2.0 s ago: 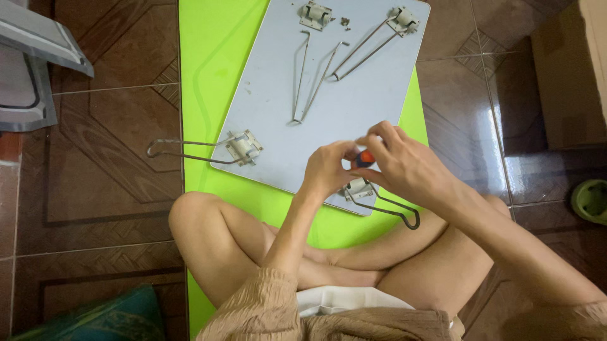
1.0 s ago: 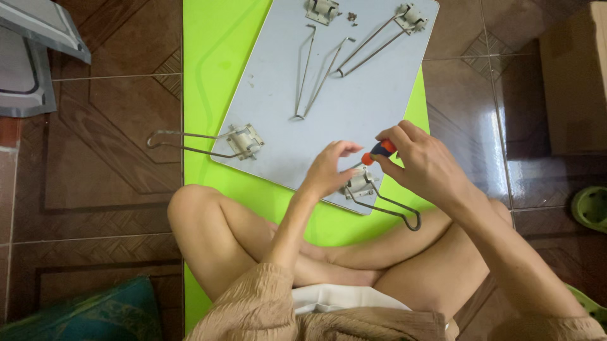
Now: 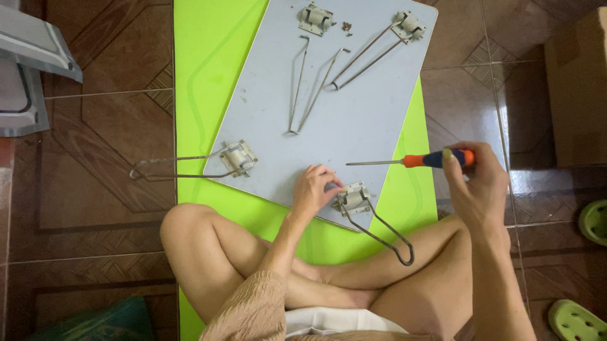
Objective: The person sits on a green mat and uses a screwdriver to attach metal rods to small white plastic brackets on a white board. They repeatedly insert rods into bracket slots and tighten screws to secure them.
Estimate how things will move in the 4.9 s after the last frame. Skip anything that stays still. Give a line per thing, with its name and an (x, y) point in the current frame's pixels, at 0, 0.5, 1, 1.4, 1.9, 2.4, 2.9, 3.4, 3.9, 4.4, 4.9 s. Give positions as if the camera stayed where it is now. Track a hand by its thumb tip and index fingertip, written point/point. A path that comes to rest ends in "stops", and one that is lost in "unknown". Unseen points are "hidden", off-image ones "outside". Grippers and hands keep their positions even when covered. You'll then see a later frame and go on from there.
orange and blue screwdriver: (412, 161) (416, 168) (397, 172) (394, 168) (389, 170) (398, 168) (395, 161) (395, 160) (393, 159) (392, 162) (392, 166)
small dark screw: (340, 188) (320, 108) (327, 111) stops
left hand: (340, 190)/(339, 185) (318, 113)/(314, 105) (378, 178)/(386, 170) (375, 175)/(381, 168) (381, 180)/(383, 166) (401, 173)/(400, 155) (396, 167)/(399, 151) (396, 166)/(390, 150) (393, 166)/(394, 152) (398, 169)/(398, 152) (398, 177)/(402, 158)
right hand: (449, 153)/(456, 149) (458, 167)/(463, 162) (412, 159)/(429, 154) (403, 156)/(418, 153) (386, 177)/(394, 161) (388, 167)/(423, 163) (405, 167)/(402, 156) (386, 164)/(416, 162) (395, 172)/(395, 151) (409, 169)/(401, 156) (402, 167)/(407, 153)

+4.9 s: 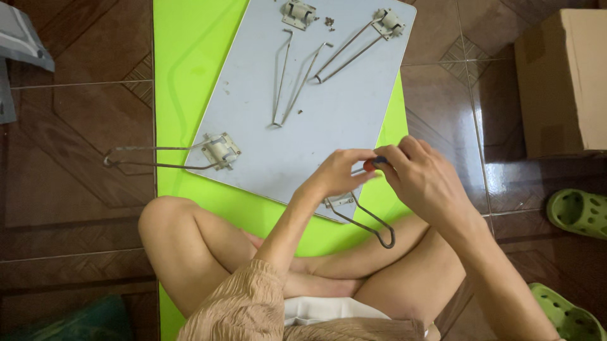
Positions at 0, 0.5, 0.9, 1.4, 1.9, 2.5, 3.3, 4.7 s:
orange and blue screwdriver: (370, 166) (374, 169) (375, 169) (384, 150) (385, 150) (402, 165) (435, 188) (370, 207)
bent wire leg with white bracket: (363, 218) (363, 218) (363, 218) (363, 218) (363, 218) (363, 218) (352, 146) (347, 153)
small dark screw: hidden hidden hidden (329, 155) (296, 123) (307, 123) stops
left hand: (376, 177)/(379, 157) (380, 184)/(374, 162) (377, 179)/(369, 162) (336, 167)/(335, 151) (299, 126)/(295, 122) (363, 247)/(367, 202) (369, 160)/(365, 177) (351, 215)/(352, 207)
right hand: (379, 166)/(383, 153) (381, 160)/(401, 160) (378, 165)/(400, 152) (408, 137)/(421, 134) (415, 141)/(421, 140) (434, 151)/(440, 149) (481, 187)/(472, 193) (375, 190)/(387, 194)

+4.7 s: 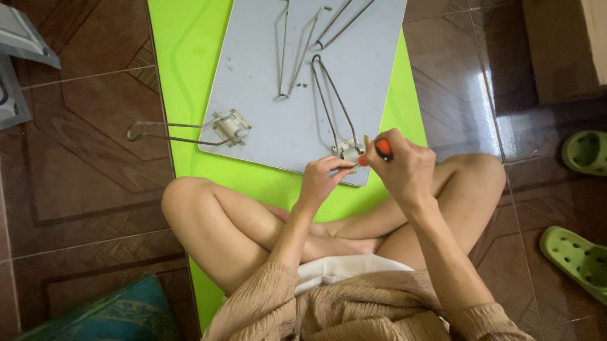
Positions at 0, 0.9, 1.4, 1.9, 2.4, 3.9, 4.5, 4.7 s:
left hand: (350, 171)/(351, 163) (347, 170)/(348, 165) (351, 171)/(349, 157) (367, 162)/(365, 148) (362, 165)/(364, 148) (369, 166)/(367, 156) (359, 166)/(356, 151) (364, 168)/(358, 154)
right hand: (369, 142)/(381, 145) (366, 148)/(376, 150) (354, 167)/(363, 155) (354, 159)/(375, 139) (369, 170)/(361, 157) (354, 162)/(386, 153) (353, 174)/(348, 152) (357, 153)/(383, 153)

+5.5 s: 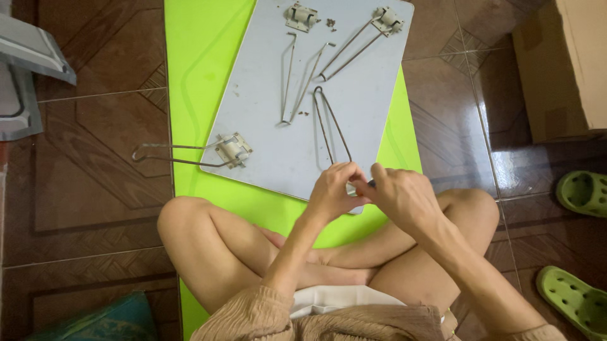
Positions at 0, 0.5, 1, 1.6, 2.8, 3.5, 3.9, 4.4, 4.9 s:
orange and blue screwdriver: (365, 187) (355, 182) (355, 189) (360, 194) (359, 183) (357, 180) (354, 178) (355, 177) (369, 180)
left hand: (367, 200)/(358, 183) (364, 191)/(361, 182) (365, 197)/(350, 184) (367, 204)/(356, 193) (363, 192)/(367, 179) (357, 188)/(361, 178) (367, 194)/(358, 177) (363, 186)/(354, 173) (362, 196)/(360, 173)
right hand: (356, 186)/(383, 185) (355, 192)/(381, 185) (351, 201)/(380, 184) (367, 212)/(366, 188) (376, 187)/(362, 177) (368, 186)/(361, 165) (363, 183)/(356, 170) (351, 179)/(366, 172) (369, 176)/(379, 164)

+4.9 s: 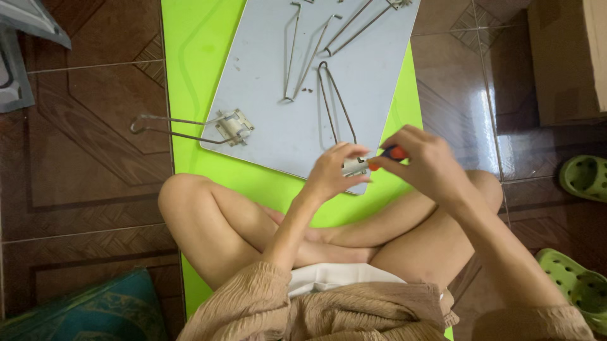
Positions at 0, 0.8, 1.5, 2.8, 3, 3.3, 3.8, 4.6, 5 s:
orange and blue screwdriver: (375, 164) (418, 160) (415, 160) (393, 160) stops
small dark screw: hidden (346, 181) (318, 94) (312, 86) stops
left hand: (365, 180)/(364, 155) (346, 184)/(343, 180) (314, 100)/(312, 94) (380, 168)/(386, 160) (381, 170)/(386, 164) (381, 171)/(386, 164) (386, 174)/(391, 160) (393, 173)/(390, 157) (395, 169)/(389, 157)
right hand: (375, 160)/(387, 147) (438, 148)/(450, 145) (438, 149)/(446, 146) (395, 140)/(408, 141) (390, 158)/(398, 152) (395, 165)/(396, 152) (384, 156)/(407, 155) (391, 164)/(412, 161) (394, 164)/(409, 141)

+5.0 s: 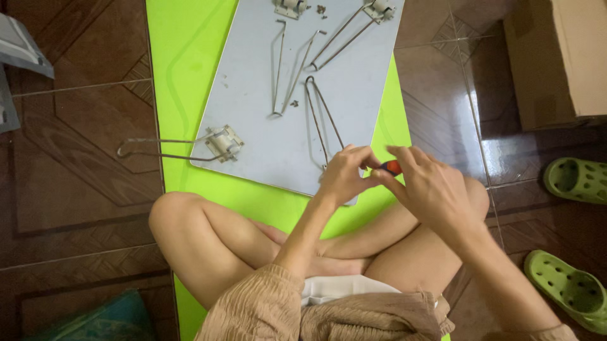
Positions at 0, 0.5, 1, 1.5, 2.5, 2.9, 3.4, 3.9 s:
orange and blue screwdriver: (378, 172) (382, 175) (387, 181) (378, 172) (380, 169) (390, 160) (399, 151) (417, 142)
small dark screw: hidden hidden hidden hidden hidden hidden (324, 159) (288, 116)
left hand: (383, 179)/(377, 167) (385, 181)/(388, 168) (392, 189)/(387, 175) (387, 179)/(376, 167) (389, 177)/(381, 165) (364, 169)/(358, 139) (327, 163)/(325, 151) (288, 121)/(286, 115)
right hand: (381, 176)/(395, 152) (379, 178)/(386, 170) (383, 166)/(412, 175) (384, 171)/(410, 177) (382, 166)/(402, 150) (414, 141)/(425, 143) (440, 127)/(438, 138) (445, 155)/(430, 168)

